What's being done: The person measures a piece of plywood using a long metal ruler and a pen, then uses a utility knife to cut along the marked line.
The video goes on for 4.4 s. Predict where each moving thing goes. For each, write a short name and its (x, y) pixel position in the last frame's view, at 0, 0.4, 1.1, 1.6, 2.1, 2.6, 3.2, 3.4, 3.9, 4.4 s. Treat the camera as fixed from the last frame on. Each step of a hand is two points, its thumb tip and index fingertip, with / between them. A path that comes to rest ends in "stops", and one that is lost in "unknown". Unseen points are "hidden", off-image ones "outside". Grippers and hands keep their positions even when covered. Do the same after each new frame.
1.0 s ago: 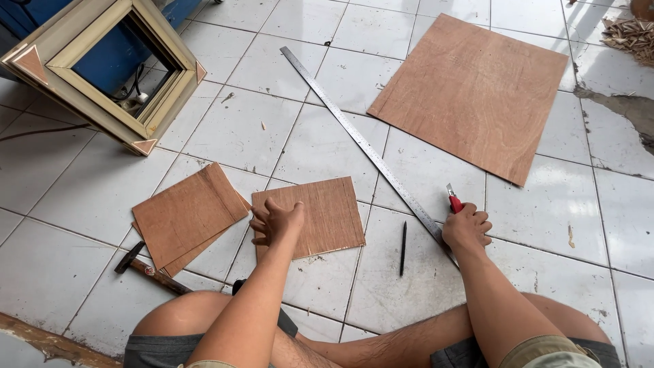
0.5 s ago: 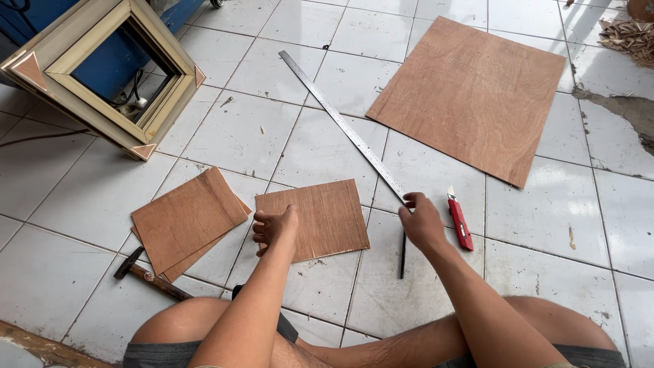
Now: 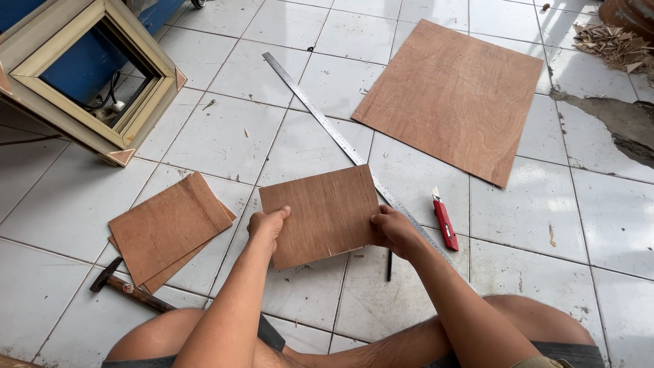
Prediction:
small rectangular plywood panel: (321, 216) (324, 210) (301, 225) stops
thin plywood strip: hidden (376, 187) (340, 222) (352, 220) (343, 213) (351, 216) (336, 218) (330, 220) (374, 186) hidden
left hand: (291, 210)/(273, 216) (298, 205)/(286, 209) (333, 209)/(326, 218) (341, 216)/(346, 238) (334, 229)/(340, 229) (341, 224)/(342, 234) (323, 199)/(337, 215) (339, 213)/(340, 219) (318, 190)/(324, 202) (301, 185)/(314, 189)
right hand: (371, 218)/(371, 211) (381, 212)/(378, 205) (349, 221)/(357, 242) (364, 204)/(363, 221) (341, 215)/(340, 210) (339, 219)/(344, 219) (330, 221)/(337, 220) (326, 227)/(337, 216) (394, 201)/(394, 200) (410, 173)/(408, 178)

